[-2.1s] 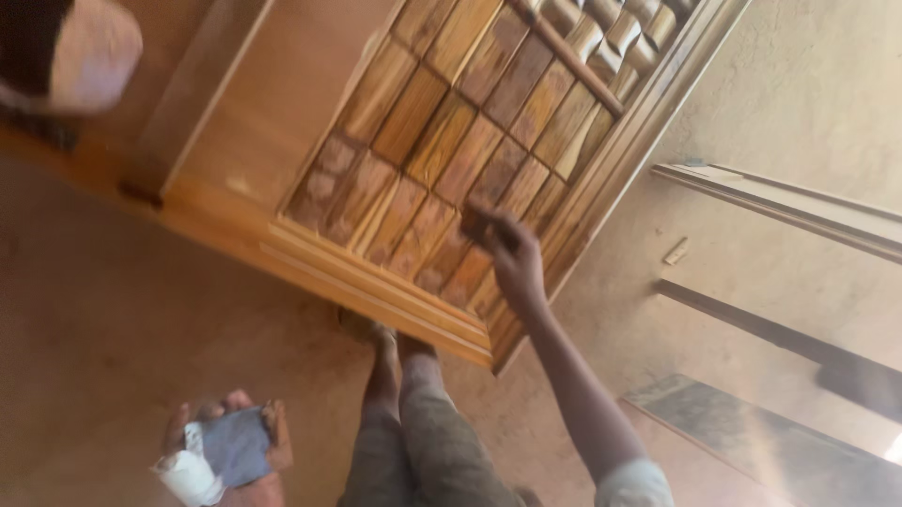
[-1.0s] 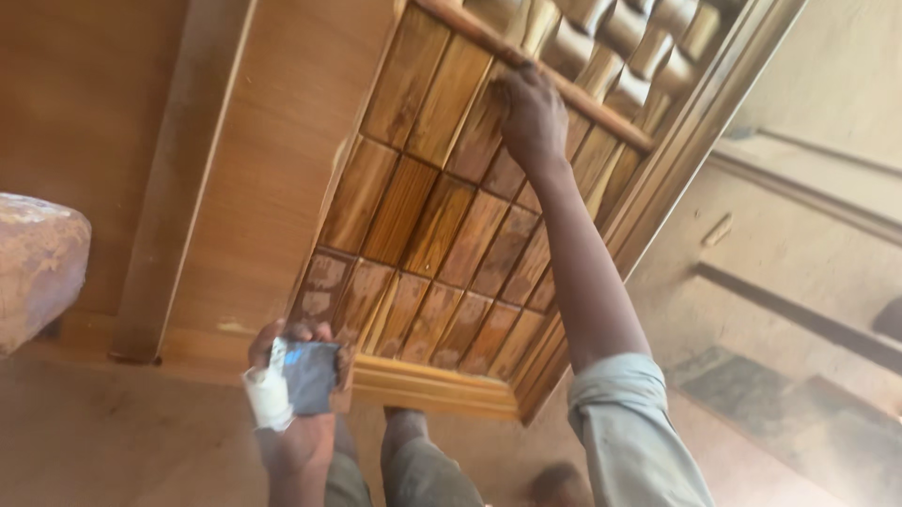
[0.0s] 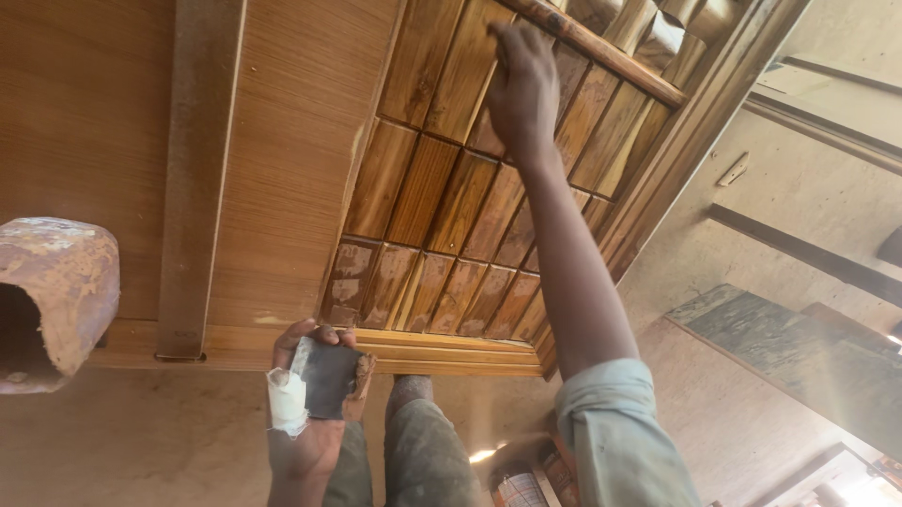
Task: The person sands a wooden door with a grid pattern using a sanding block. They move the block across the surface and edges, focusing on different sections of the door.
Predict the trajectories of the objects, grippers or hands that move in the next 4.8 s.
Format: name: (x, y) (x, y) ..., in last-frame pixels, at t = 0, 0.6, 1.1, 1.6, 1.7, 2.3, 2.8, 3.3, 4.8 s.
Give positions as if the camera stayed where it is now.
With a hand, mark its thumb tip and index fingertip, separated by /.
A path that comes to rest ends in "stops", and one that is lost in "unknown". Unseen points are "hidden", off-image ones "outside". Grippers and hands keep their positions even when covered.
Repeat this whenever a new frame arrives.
metal scraper plate with a lump of brown filler: (330, 379) (302, 372) (306, 382) (291, 397) (296, 394) (290, 408) (295, 414) (267, 431) (279, 407)
thin dark sanding scraper: (503, 38) (498, 16) (455, 145) (459, 124) (459, 112) (436, 198) (429, 216) (420, 232) (484, 58)
left hand: (273, 373)/(310, 328) (266, 351)/(291, 317) (267, 360)/(298, 326) (243, 384)/(281, 342) (250, 378)/(287, 341) (237, 391)/(277, 354) (253, 397)/(289, 359) (221, 420)/(258, 381) (226, 397)/(268, 356)
right hand: (503, 42)/(491, 25) (502, 24)/(482, 7) (465, 152)/(449, 136) (481, 132)/(454, 107) (480, 123)/(461, 99) (440, 210)/(429, 181) (443, 229)/(421, 204) (418, 254)/(403, 222) (499, 91)/(469, 45)

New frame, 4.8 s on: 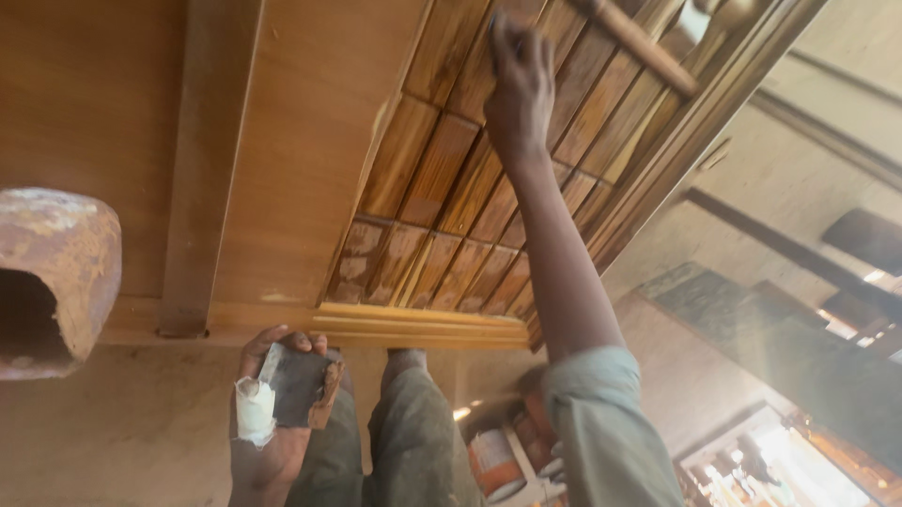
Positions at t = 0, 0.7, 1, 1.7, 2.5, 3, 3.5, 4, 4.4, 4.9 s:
metal scraper plate with a lump of brown filler: (299, 387) (308, 380) (308, 378) (297, 378) (295, 385) (300, 398) (304, 397) (305, 392) (313, 396) (286, 341)
thin dark sanding scraper: (507, 32) (479, 96) (491, 38) outside (451, 85) (431, 117) (454, 85) (466, 59) (439, 128) (383, 309)
left hand: (248, 380)/(283, 336) (259, 368)/(294, 325) (241, 370)/(291, 324) (239, 367)/(284, 324) (229, 378)/(280, 329) (239, 388)/(288, 338) (246, 389)/(290, 342) (244, 387)/(292, 335) (259, 388)/(303, 344) (227, 329)/(255, 290)
right hand: (519, 69)/(493, 18) (509, 97)/(474, 80) (499, 58)/(474, 26) outside (473, 101)/(441, 69) (445, 128)/(419, 99) (472, 99)/(445, 60) (490, 91)/(452, 45) (451, 145)/(425, 119) (395, 321)/(370, 300)

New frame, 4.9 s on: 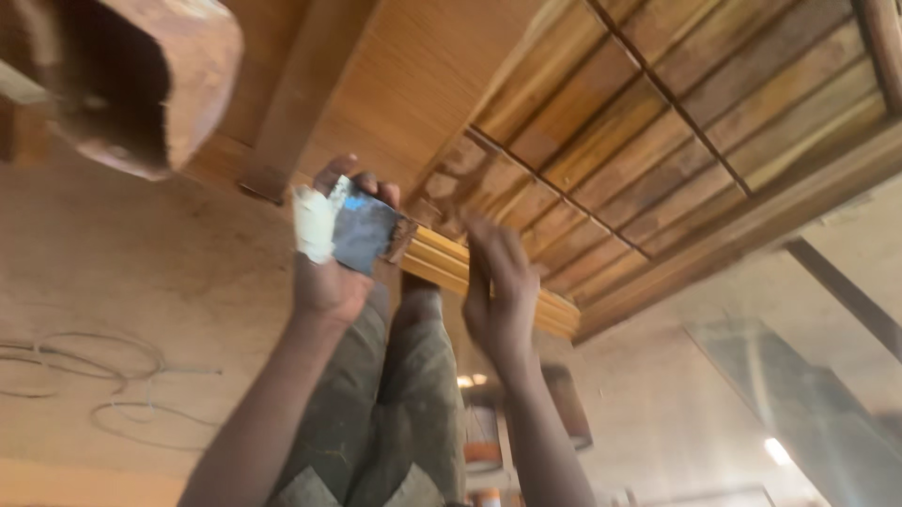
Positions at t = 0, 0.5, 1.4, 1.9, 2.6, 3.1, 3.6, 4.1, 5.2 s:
metal scraper plate with a lump of brown filler: (364, 231) (382, 271) (358, 322) (320, 313) (326, 316) (332, 326) (318, 327) (313, 330) (320, 331)
thin dark sanding scraper: (472, 232) (424, 308) (532, 92) (537, 99) (551, 88) (489, 159) (488, 161) (496, 166) (458, 178)
left hand: (313, 195)/(349, 166) (352, 250)/(355, 224) (325, 297)/(354, 273) (275, 285)/(317, 260) (281, 289)/(324, 259) (284, 295)/(329, 269) (274, 293)/(316, 272) stops
right hand: (477, 250)/(463, 216) (449, 342)/(418, 303) (524, 101)/(524, 65) (548, 118)/(526, 74) (558, 96)/(541, 53) (488, 173)/(484, 144) (487, 168)/(488, 134) (501, 181)/(481, 158) (458, 183)/(450, 162)

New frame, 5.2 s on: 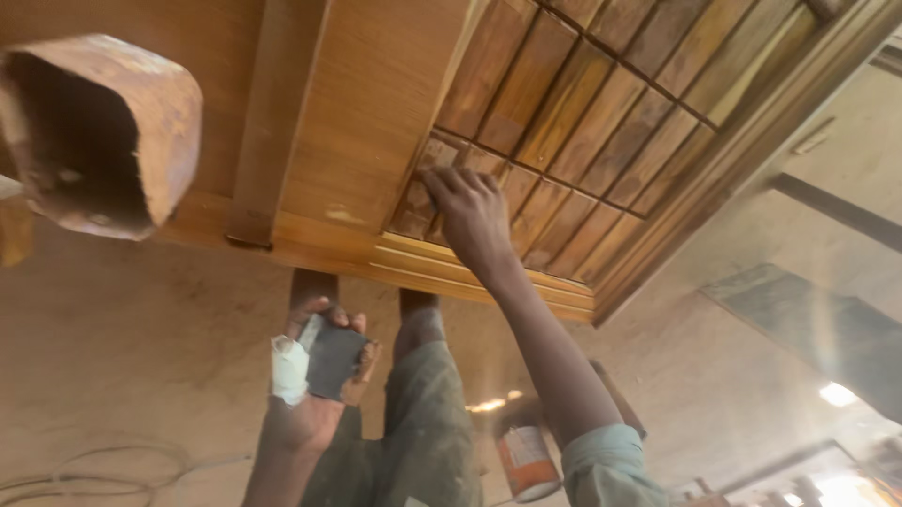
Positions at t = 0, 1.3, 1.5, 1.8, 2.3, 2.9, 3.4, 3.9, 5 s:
metal scraper plate with a lump of brown filler: (335, 361) (332, 359) (323, 358) (326, 353) (399, 342) (447, 350) (444, 361) (430, 356) (406, 354)
thin dark sanding scraper: (437, 182) (440, 189) (419, 239) (439, 241) (575, 204) (553, 268) (580, 66) (580, 69) (585, 60)
left hand: (275, 336)/(320, 304) (269, 345)/(319, 311) (255, 332)/(309, 297) (256, 330)/(308, 297) (337, 313)/(381, 282) (395, 322)/(425, 287) (387, 332)/(422, 300) (363, 338)/(405, 297) (346, 332)/(389, 300)
right hand: (438, 187)/(425, 169) (431, 193)/(433, 182) (422, 246)/(409, 229) (452, 240)/(432, 215) (624, 222)/(564, 168) (568, 266)/(552, 245) (581, 101)/(586, 55) (584, 83)/(575, 49) (607, 74)/(593, 37)

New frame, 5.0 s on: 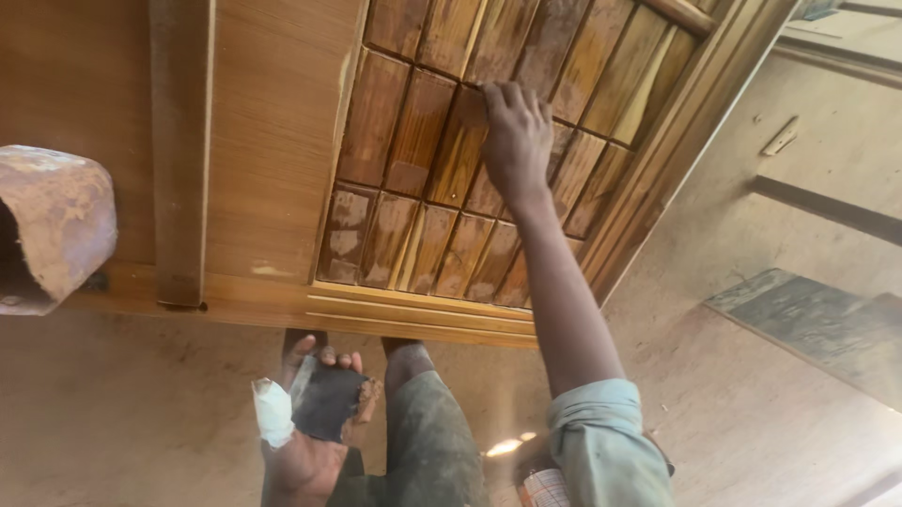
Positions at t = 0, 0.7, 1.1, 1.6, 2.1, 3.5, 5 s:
metal scraper plate with a lump of brown filler: (327, 400) (316, 406) (303, 411) (305, 407) (309, 411) (321, 386) (297, 309)
thin dark sanding scraper: (483, 103) (483, 102) (485, 101) (484, 139) (487, 100) (481, 101) (465, 180)
left hand: (259, 383)/(311, 347) (240, 389)/(299, 349) (228, 398)/(285, 355) (226, 393)/(288, 351) (233, 396)/(293, 356) (249, 372)/(302, 331) (219, 305)/(255, 250)
right hand: (506, 113)/(485, 82) (514, 107)/(488, 91) (508, 124)/(480, 91) (495, 138)/(474, 129) (516, 88)/(488, 79) (510, 127)/(476, 95) (467, 196)/(448, 170)

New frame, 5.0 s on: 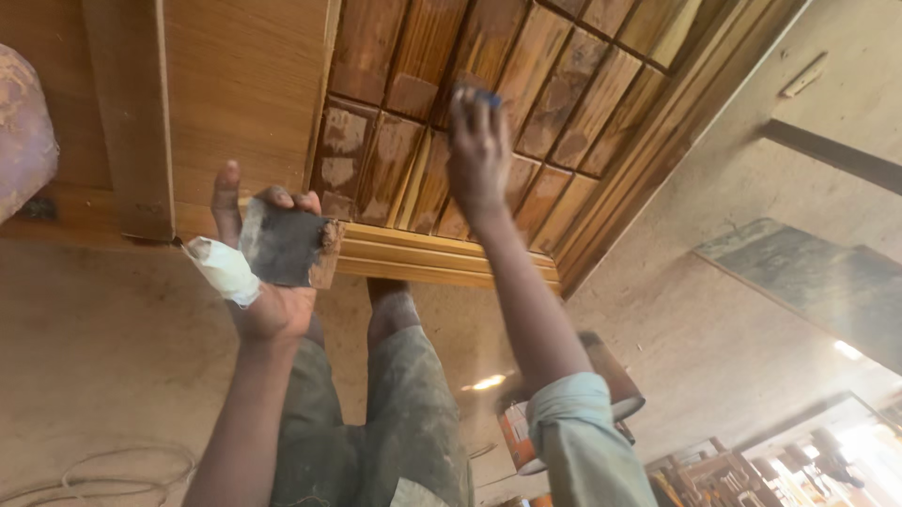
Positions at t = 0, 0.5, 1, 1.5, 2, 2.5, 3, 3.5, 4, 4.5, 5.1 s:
metal scraper plate with a lump of brown filler: (289, 246) (301, 273) (284, 292) (288, 300) (279, 309) (272, 310) (282, 308) (261, 315) (272, 309) (285, 312) (280, 315)
thin dark sanding scraper: (476, 103) (471, 123) (465, 150) (481, 138) (471, 133) (466, 135) (466, 132) (493, 79) (477, 135) (477, 143) (474, 144)
left hand: (196, 239)/(235, 176) (212, 273)/(258, 204) (198, 288)/(244, 226) (196, 298)/(251, 225) (198, 300)/(246, 241) (185, 312)/(239, 244) (194, 314)/(253, 241) (163, 318)/(230, 253) (170, 307)/(244, 244) (190, 313)/(260, 249) (179, 312)/(250, 246)
right hand: (478, 123)/(457, 90) (488, 137)/(455, 106) (471, 170)/(454, 133) (488, 159)/(464, 128) (490, 153)/(466, 127) (488, 154)/(465, 127) (483, 141)/(459, 135) (510, 95)/(484, 74) (485, 152)/(465, 125) (469, 166)/(463, 133) (483, 172)/(461, 140)

